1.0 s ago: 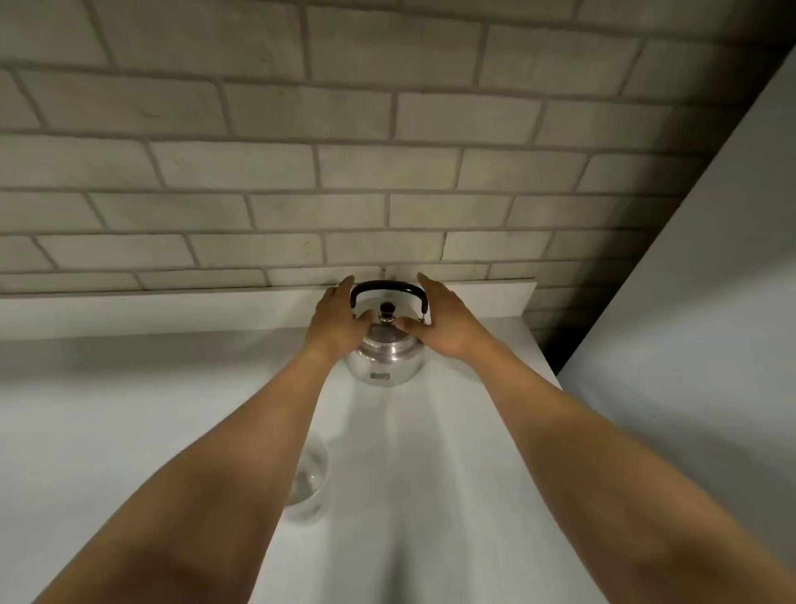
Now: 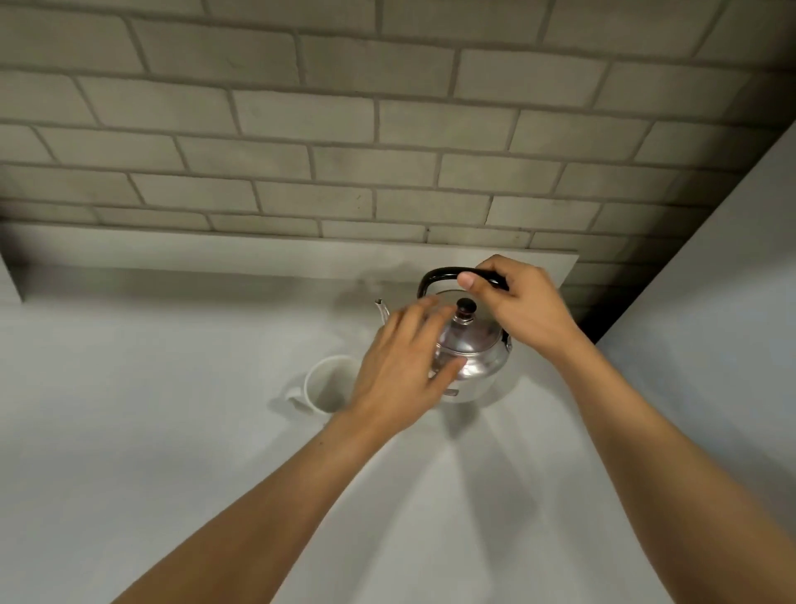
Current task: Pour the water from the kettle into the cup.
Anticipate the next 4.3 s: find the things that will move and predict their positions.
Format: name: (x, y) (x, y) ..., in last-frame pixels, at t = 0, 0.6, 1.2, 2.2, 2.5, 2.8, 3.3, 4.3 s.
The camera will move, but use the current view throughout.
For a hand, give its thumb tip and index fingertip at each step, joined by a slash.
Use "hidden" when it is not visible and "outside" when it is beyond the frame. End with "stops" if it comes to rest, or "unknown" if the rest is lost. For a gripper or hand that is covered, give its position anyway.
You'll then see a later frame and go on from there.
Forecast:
silver kettle with black handle: (463, 347) (469, 410) (466, 392) (480, 364) (485, 361) (489, 360) (492, 354) (490, 343)
left hand: (461, 356)/(447, 309) (472, 430)/(444, 368) (463, 396)/(426, 344) (469, 368)/(436, 325) (471, 366)/(439, 323) (471, 365)/(442, 323) (473, 360)/(449, 324) (472, 347)/(453, 324)
right hand: (464, 273)/(470, 286) (459, 344)/(468, 351) (392, 325)/(395, 318) (362, 307)/(366, 302) (363, 305)/(367, 301) (364, 307)/(371, 304) (358, 305)/(369, 304) (351, 299)/(367, 294)

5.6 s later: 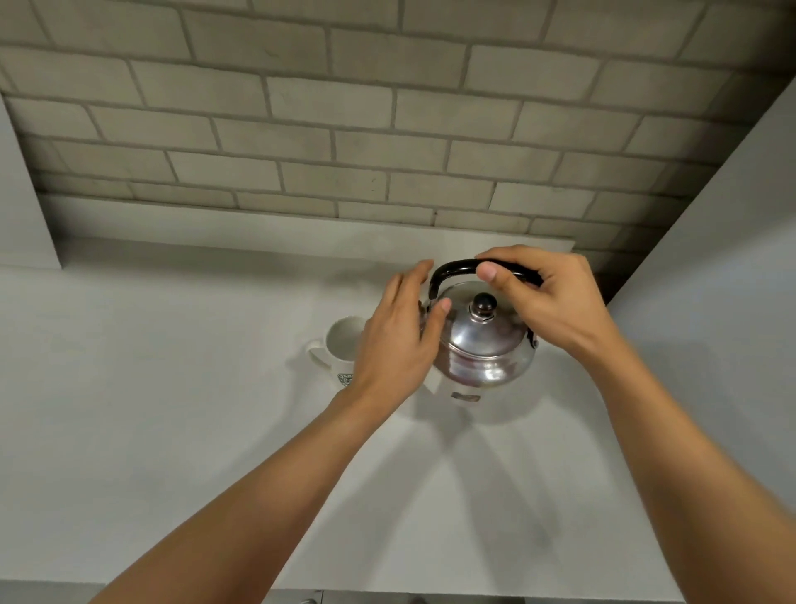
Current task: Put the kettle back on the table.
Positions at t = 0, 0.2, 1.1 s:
silver kettle with black handle: (480, 336) (487, 344) (426, 271)
left hand: (446, 298)/(432, 265) (450, 297)/(450, 281) (397, 234)/(395, 241)
right hand: (486, 263)/(477, 256) (498, 278)/(489, 269) (460, 240)/(459, 244)

